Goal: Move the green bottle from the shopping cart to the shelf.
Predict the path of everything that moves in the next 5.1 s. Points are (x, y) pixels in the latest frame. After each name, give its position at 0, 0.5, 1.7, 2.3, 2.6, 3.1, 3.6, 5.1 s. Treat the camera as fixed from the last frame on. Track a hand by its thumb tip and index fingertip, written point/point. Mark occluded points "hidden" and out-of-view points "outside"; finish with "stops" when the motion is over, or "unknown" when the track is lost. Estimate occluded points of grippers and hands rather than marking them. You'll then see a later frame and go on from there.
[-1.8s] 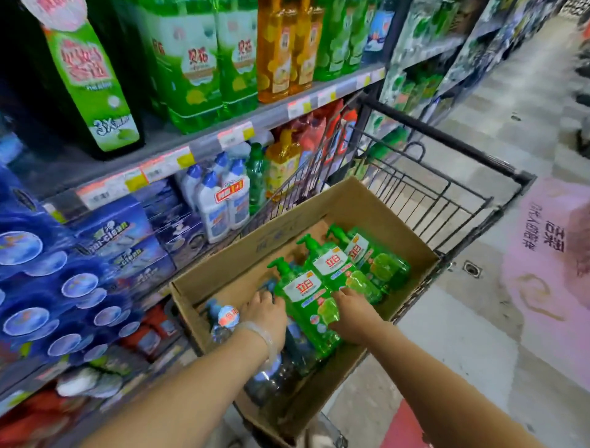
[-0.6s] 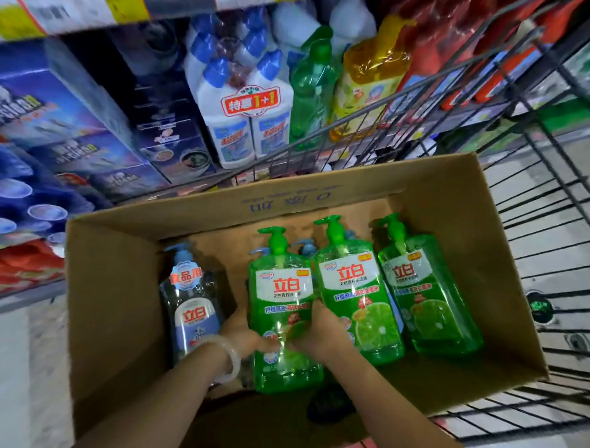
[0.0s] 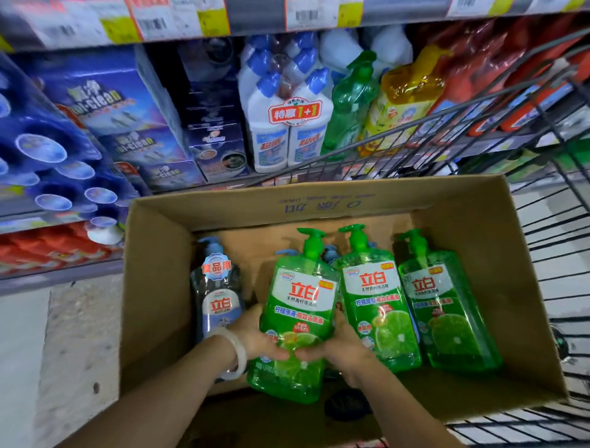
green dish soap pump bottle: (297, 323) (32, 315) hidden outside outside outside outside outside
left hand: (287, 360)/(288, 320) (32, 422)/(20, 286) unknown
right hand: (295, 362)/(311, 313) (76, 421)/(108, 290) unknown

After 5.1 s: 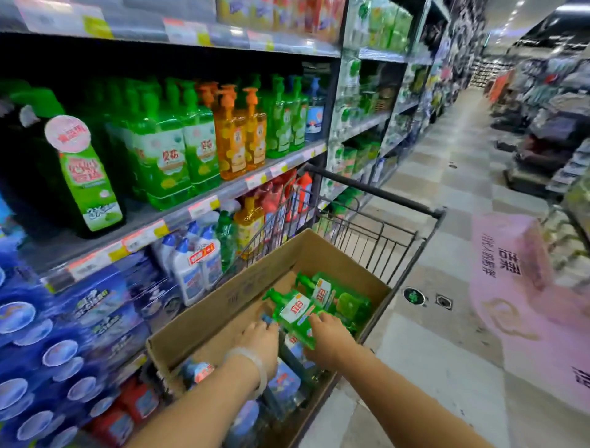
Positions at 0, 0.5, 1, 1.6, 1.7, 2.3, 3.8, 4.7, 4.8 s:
green dish soap pump bottle: (299, 316) (299, 316) (308, 321) (286, 309) (268, 310) hidden hidden hidden hidden
left hand: (272, 355)/(272, 329) (288, 333)/(282, 317) (317, 336)/(293, 338) (304, 330)/(275, 324) (287, 337)/(259, 326) unknown
right hand: (304, 350)/(312, 320) (313, 320)/(315, 299) (317, 327)/(306, 316) (299, 324)/(290, 302) (282, 330)/(272, 309) outside unknown

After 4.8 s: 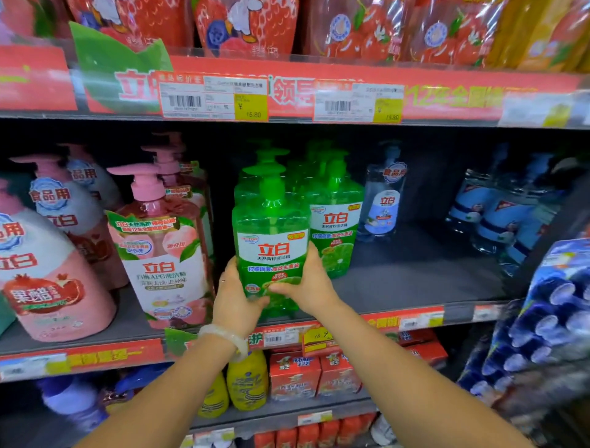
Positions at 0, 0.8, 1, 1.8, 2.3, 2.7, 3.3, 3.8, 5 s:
green dish soap pump bottle: (272, 254) (288, 253) stops
left hand: (270, 298)/(249, 255) outside outside outside outside outside outside outside outside
right hand: (268, 286)/(294, 242) outside outside outside outside outside outside outside outside

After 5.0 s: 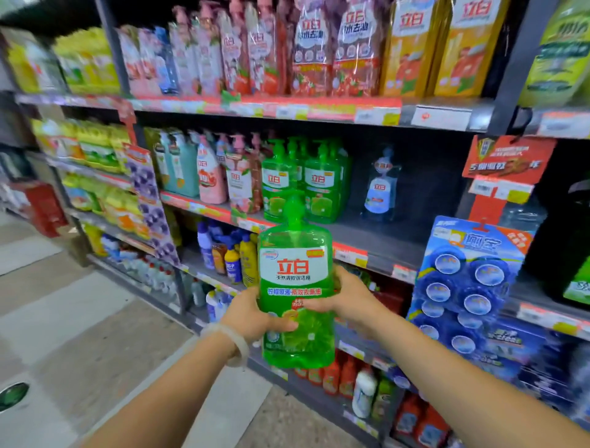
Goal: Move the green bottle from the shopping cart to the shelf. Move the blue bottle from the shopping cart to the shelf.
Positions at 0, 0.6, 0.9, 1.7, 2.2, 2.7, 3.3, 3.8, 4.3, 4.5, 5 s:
green dish soap pump bottle: (296, 291) (295, 196) (308, 185) (314, 193) (309, 190) (306, 190) (306, 190) hidden hidden hidden hidden
left hand: (294, 328)/(287, 298) (294, 220)/(289, 203) (305, 208)/(299, 189) (309, 213)/(297, 208) (305, 210)/(290, 207) (305, 223)/(301, 218) (383, 311)/(401, 295) outside outside outside outside
right hand: (302, 308)/(309, 272) (297, 209)/(308, 189) (309, 200)/(322, 181) (314, 211)/(329, 195) (312, 209)/(328, 194) (313, 225)/(336, 212) (385, 325)/(414, 309) outside outside outside outside

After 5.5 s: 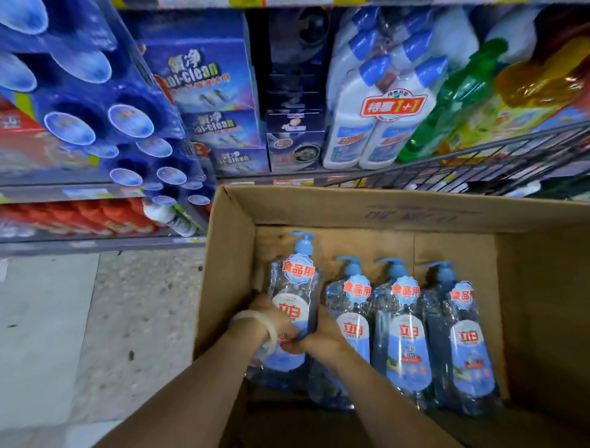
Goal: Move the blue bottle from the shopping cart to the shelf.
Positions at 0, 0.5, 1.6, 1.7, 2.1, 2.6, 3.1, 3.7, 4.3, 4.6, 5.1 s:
clear blue dish soap pump bottle: (289, 316) (269, 295) hidden hidden outside outside outside outside stops
left hand: (299, 333)/(276, 309) (295, 324)/(264, 268) unknown
right hand: (285, 349)/(304, 306) (276, 348)/(303, 283) unknown

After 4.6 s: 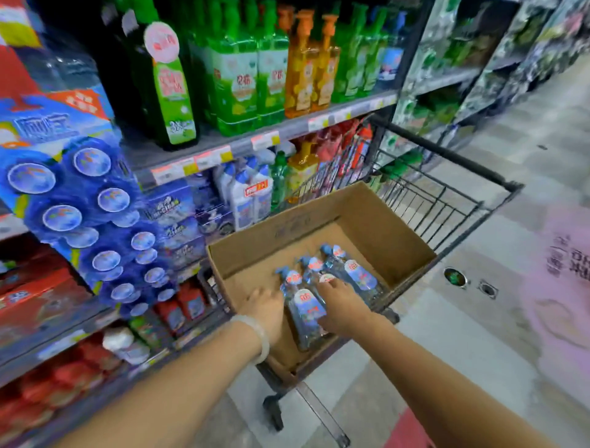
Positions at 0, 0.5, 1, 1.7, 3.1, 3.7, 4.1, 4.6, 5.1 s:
clear blue dish soap pump bottle: (304, 309) (304, 309) (306, 309) (298, 320) outside outside outside outside outside
left hand: (275, 318)/(275, 296) (283, 308)/(280, 293) (297, 319)/(281, 309) (310, 325)/(296, 320) outside outside outside outside outside
right hand: (318, 314)/(318, 283) (329, 299)/(335, 282) (309, 308)/(311, 298) (297, 309)/(295, 298) outside outside outside outside outside

